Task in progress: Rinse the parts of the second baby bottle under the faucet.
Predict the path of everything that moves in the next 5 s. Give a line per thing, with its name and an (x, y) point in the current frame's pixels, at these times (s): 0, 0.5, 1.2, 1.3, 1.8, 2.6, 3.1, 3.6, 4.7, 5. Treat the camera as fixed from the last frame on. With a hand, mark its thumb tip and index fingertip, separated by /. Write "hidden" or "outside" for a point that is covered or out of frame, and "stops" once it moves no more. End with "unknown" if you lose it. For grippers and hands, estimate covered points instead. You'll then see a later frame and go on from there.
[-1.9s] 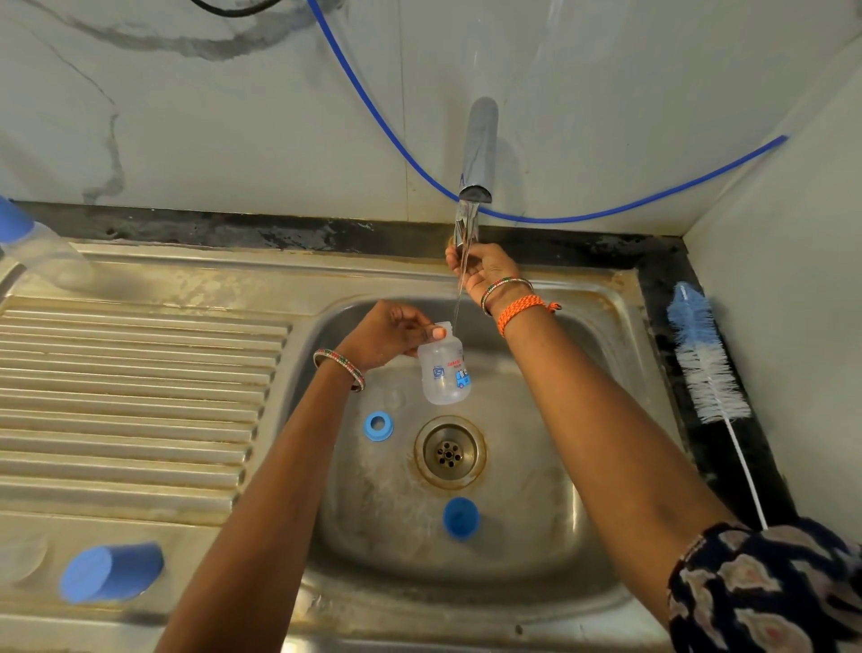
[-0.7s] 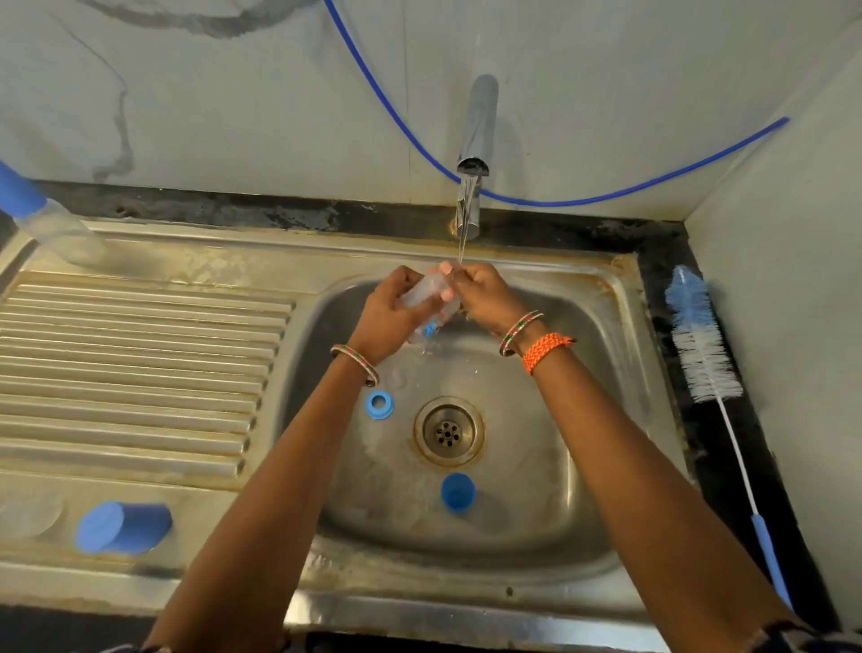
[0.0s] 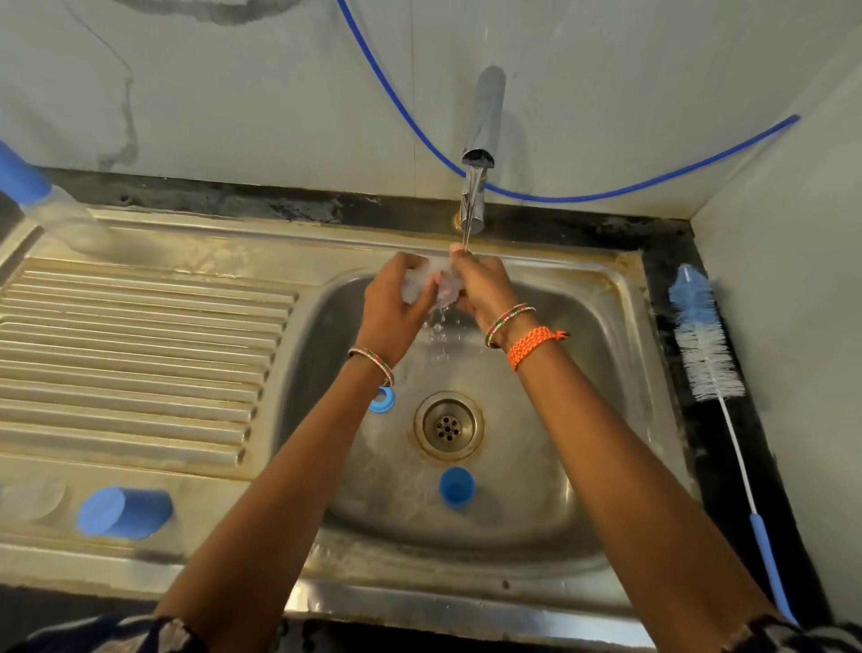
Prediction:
clear baby bottle with print: (431, 283) (429, 269) (428, 270) (424, 273) (433, 283) (428, 265) (434, 272) (428, 282) (465, 278) (444, 282)
left hand: (439, 271)/(428, 273) (431, 253)/(417, 245) (406, 249)/(438, 283) (409, 253)/(426, 265) (433, 302)/(424, 269) (400, 237)/(414, 264) (409, 239)/(424, 267) (408, 258)/(427, 280) (434, 264)/(451, 275) (424, 292)/(457, 289)
right hand: (449, 246)/(440, 271) (453, 240)/(442, 263) (432, 262)/(427, 260) (446, 245)/(441, 279) (466, 243)/(455, 270) (473, 291)/(458, 259) (452, 300)/(444, 282) (462, 296)/(457, 287) (441, 252)/(471, 238) (443, 240)/(455, 242)

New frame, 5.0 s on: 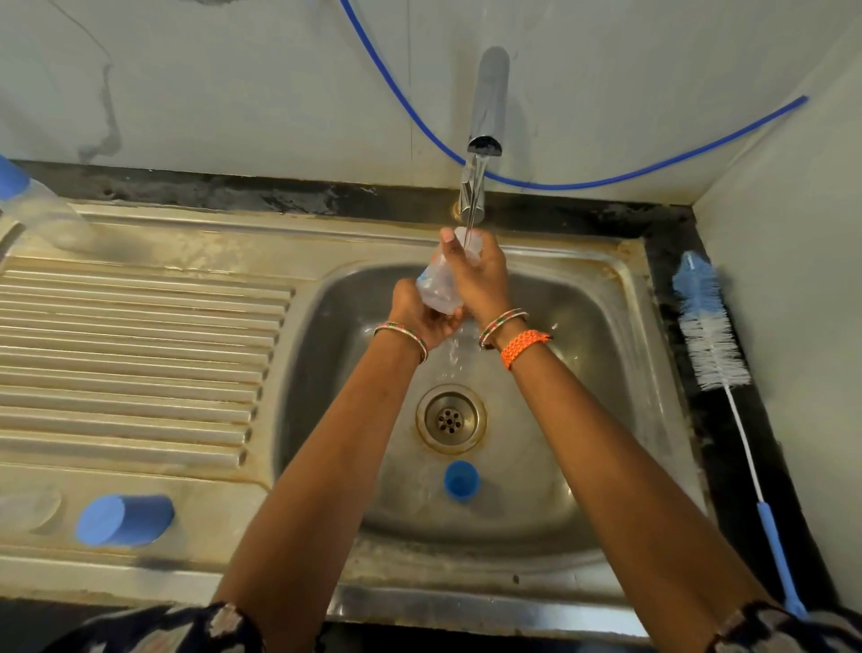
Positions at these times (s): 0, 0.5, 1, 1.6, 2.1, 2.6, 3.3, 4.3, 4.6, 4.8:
clear baby bottle with print: (446, 275) (451, 295) (442, 291) (452, 276) (431, 286) (450, 297) (453, 323) (435, 298) (454, 302) (438, 305)
left hand: (425, 284)/(459, 281) (416, 320)/(440, 318) (382, 328)/(400, 323) (392, 287)/(417, 282) (401, 294)/(415, 292) (426, 312)/(442, 299) (402, 331)/(412, 315) (411, 286)/(426, 291) (471, 321)/(454, 276) (455, 324)/(436, 280)
right hand: (444, 231)/(456, 232) (439, 284)/(453, 259) (435, 287)/(456, 265) (466, 271)/(449, 271) (449, 258)/(431, 273) (442, 281)/(461, 262) (430, 323)/(443, 311) (455, 291)/(438, 294) (464, 318)/(456, 305) (424, 331)/(435, 294)

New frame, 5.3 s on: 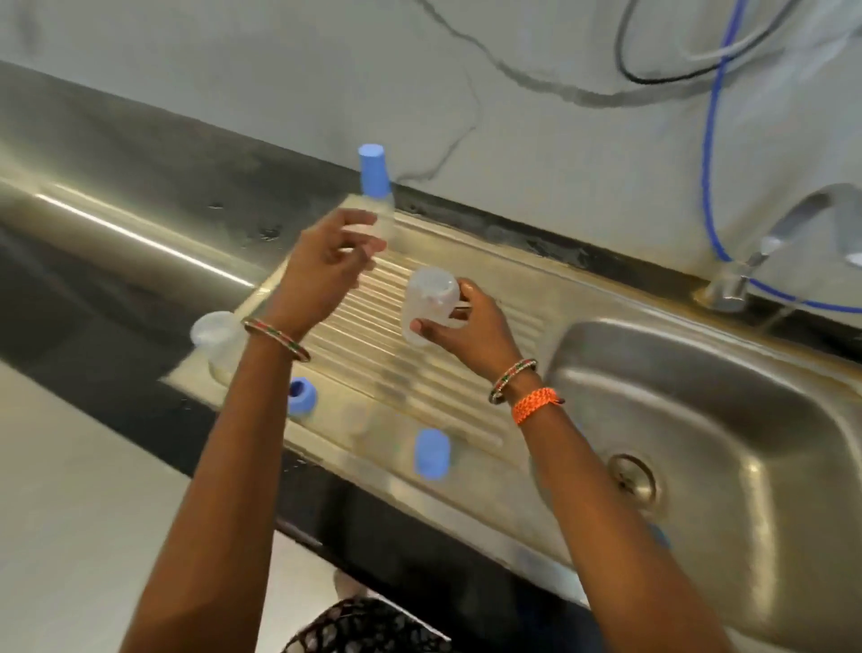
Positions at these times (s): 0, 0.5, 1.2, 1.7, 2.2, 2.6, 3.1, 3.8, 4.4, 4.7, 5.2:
clear baby bottle with print: (430, 303) (281, 296) stops
light blue bottle screw ring: (571, 435) (571, 435) (571, 435) (571, 435) (567, 432) (564, 438) (736, 365) (725, 341) (703, 340) (698, 336) (709, 340)
left hand: (375, 245)/(379, 223) (210, 267)/(219, 253) (204, 267)/(217, 258) (412, 254)/(428, 246) (600, 357)/(615, 356) (581, 381)/(595, 377) (733, 363)/(740, 361) (714, 317)/(742, 346) (711, 325)/(736, 331) (709, 323)/(714, 334) (734, 320)/(715, 344)
right hand: (412, 323)/(433, 285) (268, 317)/(282, 285) (263, 317)/(289, 271) (454, 298)/(455, 261) (579, 427)/(577, 415) (568, 436)/(579, 426) (745, 341)/(735, 359) (750, 309)/(730, 331) (728, 369)/(718, 345) (706, 382)/(694, 350) (731, 375)/(724, 353)

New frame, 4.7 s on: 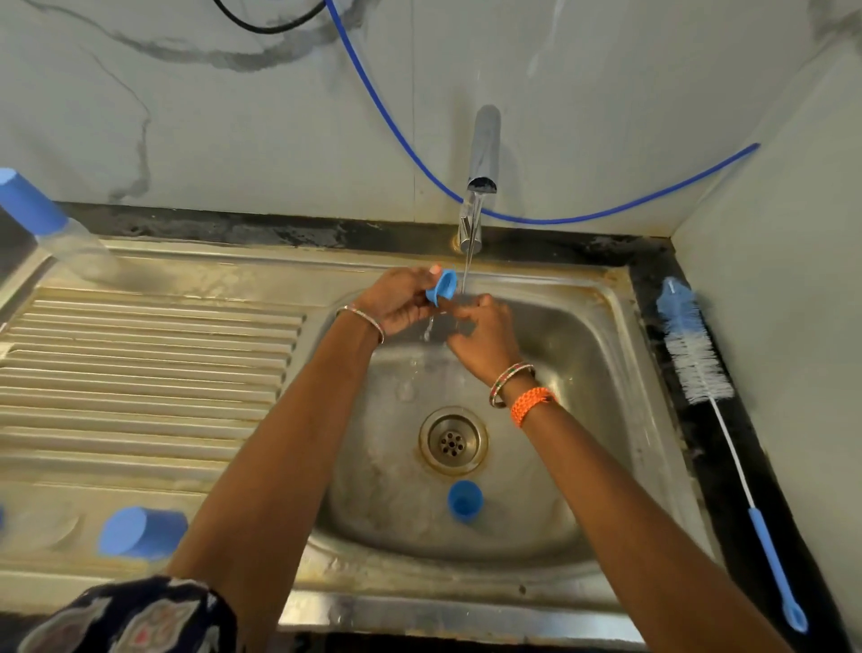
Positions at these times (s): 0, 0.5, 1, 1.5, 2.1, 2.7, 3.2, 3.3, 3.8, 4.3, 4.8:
light blue bottle screw ring: (443, 287) (451, 289) (460, 297) (443, 305) (454, 291) (484, 280) (441, 313) (425, 319) (97, 373) (31, 429) (27, 432)
left hand: (440, 273)/(452, 282) (458, 263)/(456, 291) (460, 277)/(460, 315) (446, 291)/(443, 323) (453, 280)/(482, 290) (466, 266)/(476, 269) (425, 309)/(436, 317) (403, 316)/(412, 323) outside outside (180, 343)/(195, 323)
right hand: (449, 334)/(436, 304) (465, 320)/(458, 300) (471, 319)/(465, 301) (462, 340)/(443, 320) (460, 278)/(461, 295) (493, 254)/(472, 260) (442, 301)/(448, 302) (414, 339)/(425, 307) (85, 393)/(78, 361) (9, 448)/outside (321, 331)/(314, 328)

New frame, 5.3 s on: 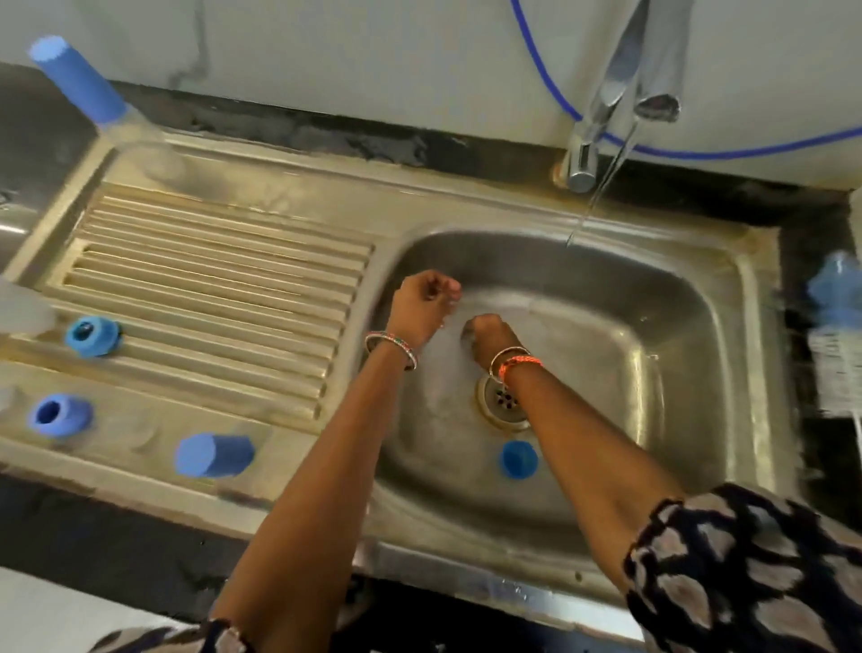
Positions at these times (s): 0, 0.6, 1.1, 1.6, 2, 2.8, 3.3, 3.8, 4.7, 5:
clear bottle nipple: (467, 339) (573, 266) (564, 245) (524, 252) (556, 252) (549, 255) (568, 252) (544, 291) (532, 295) (442, 346)
left hand: (440, 299)/(457, 291) (556, 259)/(559, 266) (555, 231)/(560, 268) (508, 230)/(523, 267) (546, 223)/(553, 270) (537, 240)/(553, 249) (548, 243)/(565, 263) (506, 273)/(514, 260) (519, 328)/(541, 287) (450, 351)/(458, 328)
right hand: (472, 340)/(467, 337) (544, 268)/(558, 247) (568, 214)/(570, 209) (549, 232)/(555, 209) (559, 254)/(558, 252) (544, 273)/(533, 264) (554, 258)/(567, 232) (534, 289)/(543, 260) (541, 271)/(521, 293) (447, 307)/(427, 340)

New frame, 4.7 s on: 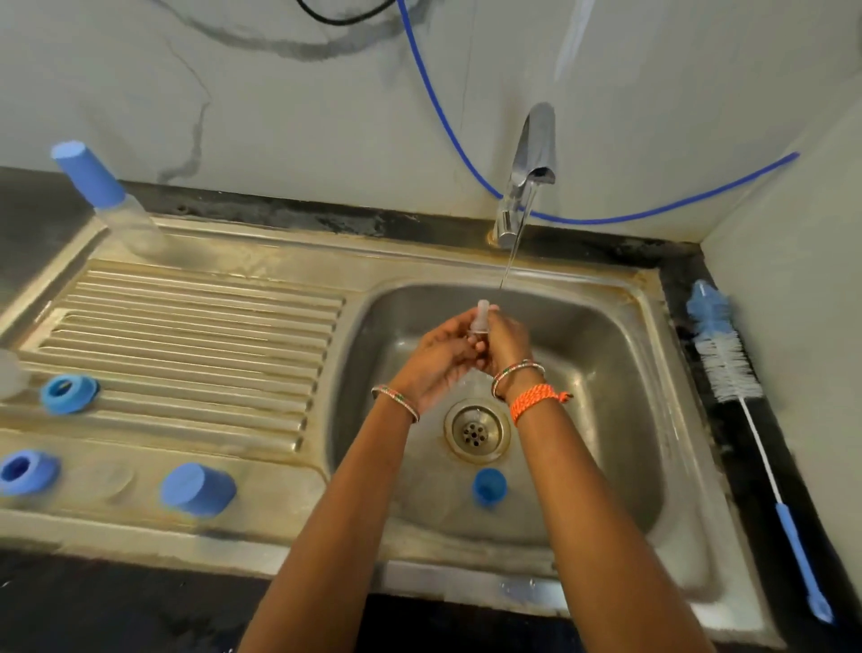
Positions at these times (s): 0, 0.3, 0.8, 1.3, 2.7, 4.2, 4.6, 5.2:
clear bottle nipple: (481, 319) (414, 356) (144, 362) (136, 398) (158, 390) stops
translucent blue bottle cap: (489, 486) (489, 486) (489, 486) (489, 486) (507, 281) (503, 264) (497, 274) (484, 304)
left hand: (474, 349)/(488, 316) (419, 367)/(424, 347) (87, 349)/(70, 323) (67, 373)/(61, 347) (490, 256)/(506, 282) (490, 240)/(513, 266) (484, 281)/(495, 294) (438, 309)/(448, 308)
right hand: (486, 303)/(472, 321) (414, 329)/(399, 357) (136, 355)/(175, 386) (137, 398)/(137, 389) (523, 256)/(508, 275) (510, 225)/(509, 266) (478, 274)/(499, 256) (468, 315)/(488, 277)

